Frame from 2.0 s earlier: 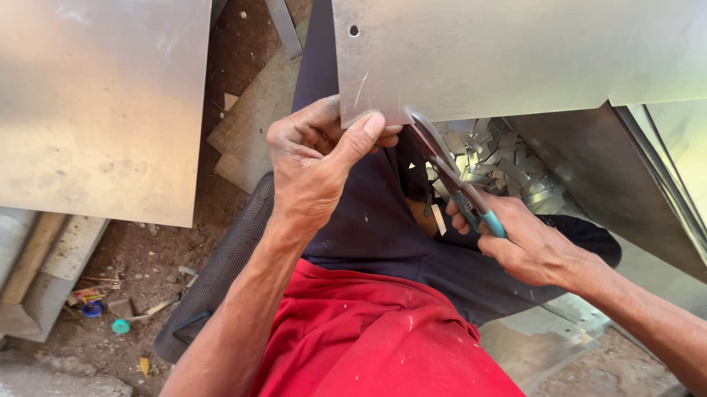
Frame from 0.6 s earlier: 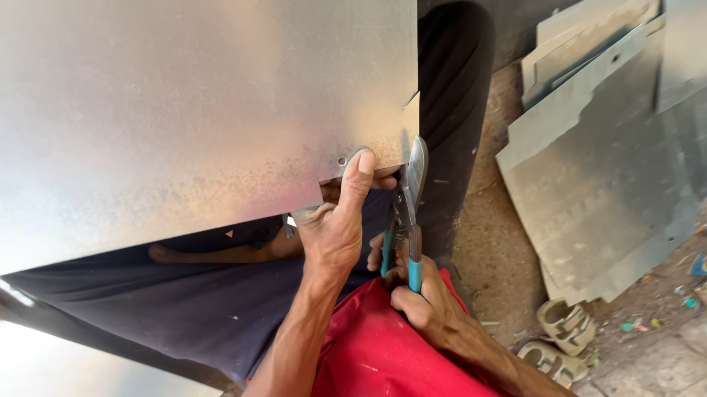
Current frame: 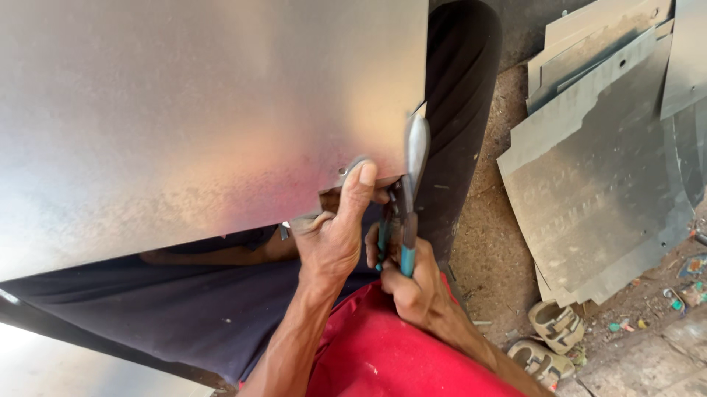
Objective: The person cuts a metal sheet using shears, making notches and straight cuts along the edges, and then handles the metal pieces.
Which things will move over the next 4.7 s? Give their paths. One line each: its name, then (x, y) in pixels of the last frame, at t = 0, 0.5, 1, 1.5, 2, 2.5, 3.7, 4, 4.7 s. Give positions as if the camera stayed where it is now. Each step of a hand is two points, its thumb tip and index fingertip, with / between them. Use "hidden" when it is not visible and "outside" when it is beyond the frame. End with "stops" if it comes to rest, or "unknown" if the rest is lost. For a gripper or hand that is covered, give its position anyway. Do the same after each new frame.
teal-handled metal shears: (405, 204) (373, 195) (374, 187) (410, 228) (345, 256) stops
large metal sheet with embossed ring: (210, 121) (80, 181) (71, 197) (18, 127) outside (242, 33) outside outside outside
large plain metal sheet: (687, 55) (687, 55) (687, 55) (687, 55) (687, 55) (687, 55) (687, 55) (687, 55) (615, 127)
left hand: (365, 175)/(366, 169) (231, 240)/(231, 235) (221, 239)/(223, 223) (261, 202)/(250, 187) (322, 269)/(330, 264) outside (35, 122)/(111, 178) (299, 59)/outside (432, 91)/(452, 39)
right hand: (395, 277)/(378, 261) (404, 248)/(390, 233) (398, 231)/(390, 223) (443, 274)/(451, 253) (294, 288)/(292, 272) (274, 203)/(272, 216) outside outside (625, 170)/(626, 189)

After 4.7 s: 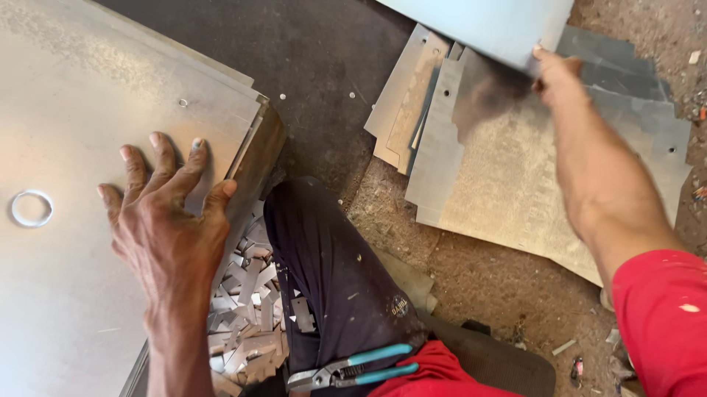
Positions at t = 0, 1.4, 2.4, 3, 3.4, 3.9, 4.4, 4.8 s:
teal-handled metal shears: (348, 372) (348, 372) (348, 372) (348, 372) (348, 372) (348, 372) (348, 372) (302, 334)
large plain metal sheet: (492, 24) (295, 117) (37, 306) (92, 280) (92, 280) (92, 280) (92, 280) (120, 296)
small dark flat template piece: (303, 314) (303, 314) (303, 314) (314, 208) (255, 281) (342, 167) (365, 173) (356, 220)
left hand: (232, 181)/(208, 147) (205, 193)/(217, 209) outside (223, 264)/(236, 203) (236, 265)/(224, 196) (224, 264)/(238, 199) (228, 261)/(243, 197) (264, 238)/(275, 226)
right hand: (534, 47)/(552, 59) (487, 199)/(480, 201) (315, 189)/(319, 173) (325, 211)/(324, 198) (268, 269)/(272, 258) (338, 172)/(328, 151) (336, 178)/(340, 155) (360, 318)/(350, 273)

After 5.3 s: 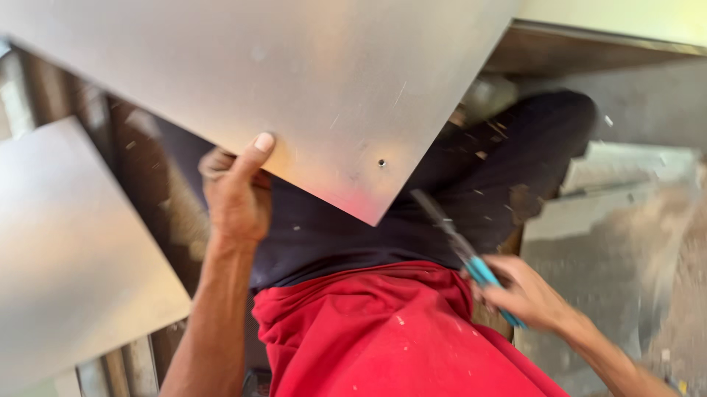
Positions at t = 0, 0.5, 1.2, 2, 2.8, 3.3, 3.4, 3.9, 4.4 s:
teal-handled metal shears: (464, 251) (362, 202) (467, 188) (502, 202) (511, 181) (503, 226) (501, 233) (553, 201) (556, 149)
large plain metal sheet: (298, 77) (198, 102) (301, 58) (416, 73) (400, 67) (356, 60) (357, 54) (383, 21) (454, 1)
left hand: (266, 140)/(263, 141) (291, 184)/(296, 175) (364, 159)/(364, 149) (485, 158)/(482, 151) (475, 178)/(474, 182) (527, 154)/(507, 117) (522, 155)/(509, 118) (453, 144)/(448, 141) (544, 109)/(537, 103)
right hand: (483, 290)/(469, 283) (435, 254)/(400, 222) (484, 255)/(460, 234) (460, 262)/(448, 248) (460, 246)/(449, 231) (471, 284)/(465, 279) (468, 288)/(462, 282) (499, 259)/(484, 248) (488, 212)/(475, 203)

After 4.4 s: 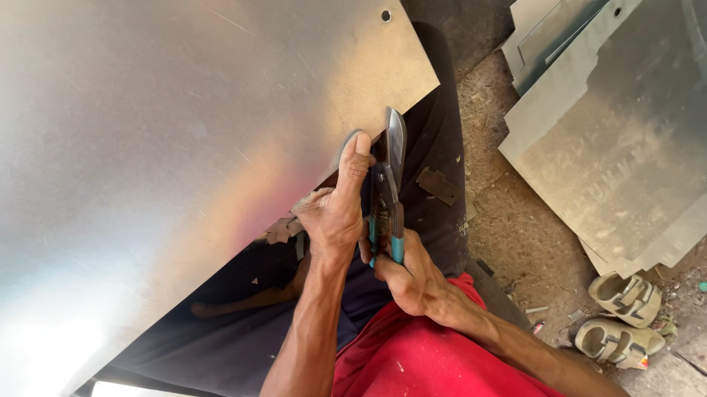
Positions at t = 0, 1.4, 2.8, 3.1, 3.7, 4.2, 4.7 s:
teal-handled metal shears: (388, 190) (350, 239) (365, 229) (362, 225) (369, 238) (380, 224) (370, 213)
large plain metal sheet: (177, 138) (153, 247) (120, 217) (125, 218) (130, 232) (147, 218) (135, 219)
left hand: (361, 146)/(357, 136) (244, 299)/(224, 281) (286, 203)/(293, 187) (288, 200)/(296, 184) (264, 226)/(267, 214) (272, 214)/(275, 204) (277, 204)/(280, 195)
right hand: (383, 263)/(370, 256) (401, 261)/(365, 243) (374, 297)/(358, 279) (376, 293)/(367, 276) (405, 295)/(389, 272) (410, 290)/(400, 273) (384, 271)/(381, 264)

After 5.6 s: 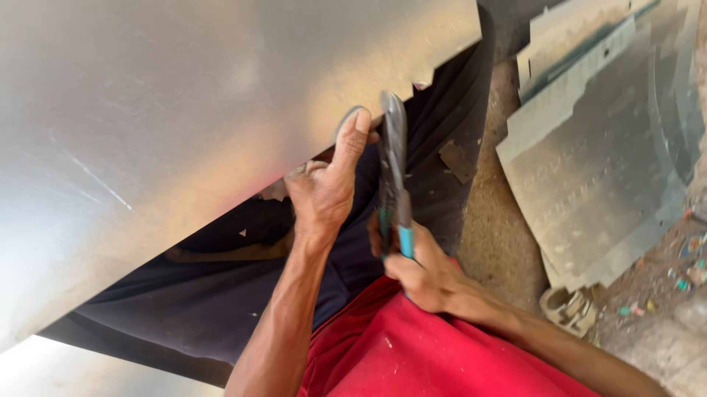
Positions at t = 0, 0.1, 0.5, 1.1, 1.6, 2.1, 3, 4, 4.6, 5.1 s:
teal-handled metal shears: (393, 182) (389, 177) (417, 186) (437, 206) (440, 204) (357, 205) (353, 191) (385, 180) (306, 263) (224, 292)
large plain metal sheet: (193, 121) (195, 122) (172, 137) (174, 128) (160, 126) (163, 158) (144, 161) (173, 152) (75, 264) (73, 301)
left hand: (362, 120)/(359, 110) (362, 120)/(360, 110) (373, 109)/(369, 111) (420, 105)/(407, 97) (337, 213)/(298, 164) (251, 195)/(265, 187) (310, 141)/(313, 127) (353, 183)/(322, 144) (158, 267)/(164, 267) (146, 310)/(153, 289)
right hand: (391, 266)/(375, 240) (380, 256)/(369, 240) (444, 228)/(446, 224) (442, 252)/(438, 247) (449, 250)/(443, 245) (422, 246)/(393, 224) (357, 270)/(343, 249) (419, 221)/(411, 215) (374, 255)/(361, 255) (343, 264)/(321, 251)

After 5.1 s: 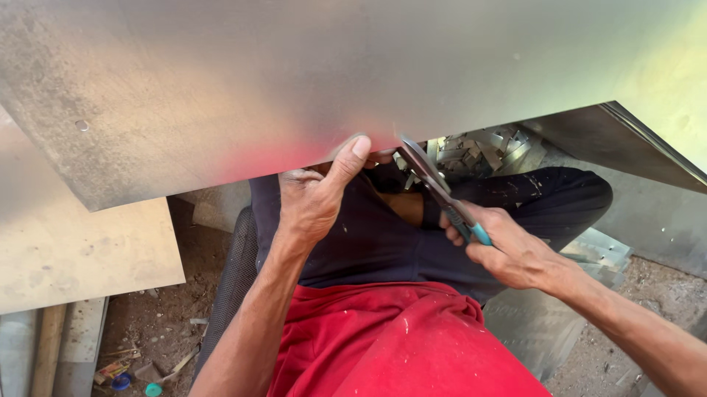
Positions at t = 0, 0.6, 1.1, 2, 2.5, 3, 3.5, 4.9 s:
teal-handled metal shears: (442, 193) (474, 198) (513, 208) (494, 283) (517, 279) (517, 279) (517, 279) (444, 263)
large plain metal sheet: (320, 77) (321, 86) (376, 80) (343, 64) (344, 39) (469, 40) (476, 43) (520, 62)
small dark flat template piece: (555, 256) (555, 256) (555, 256) (555, 256) (546, 241) (591, 186) (584, 166) (488, 236)
left hand: (364, 144)/(375, 135) (405, 158)/(409, 154) (497, 161)/(494, 153) (490, 151)/(481, 136) (242, 170)/(235, 163) (495, 178)/(479, 198) (494, 174)/(477, 191) (541, 169)/(523, 166)
right hand: (474, 253)/(449, 228) (474, 257)/(455, 232) (466, 269)/(460, 253) (494, 330)/(506, 324) (540, 247)/(565, 244) (603, 198)/(619, 190) (625, 180)/(616, 175) (474, 314)/(478, 302)

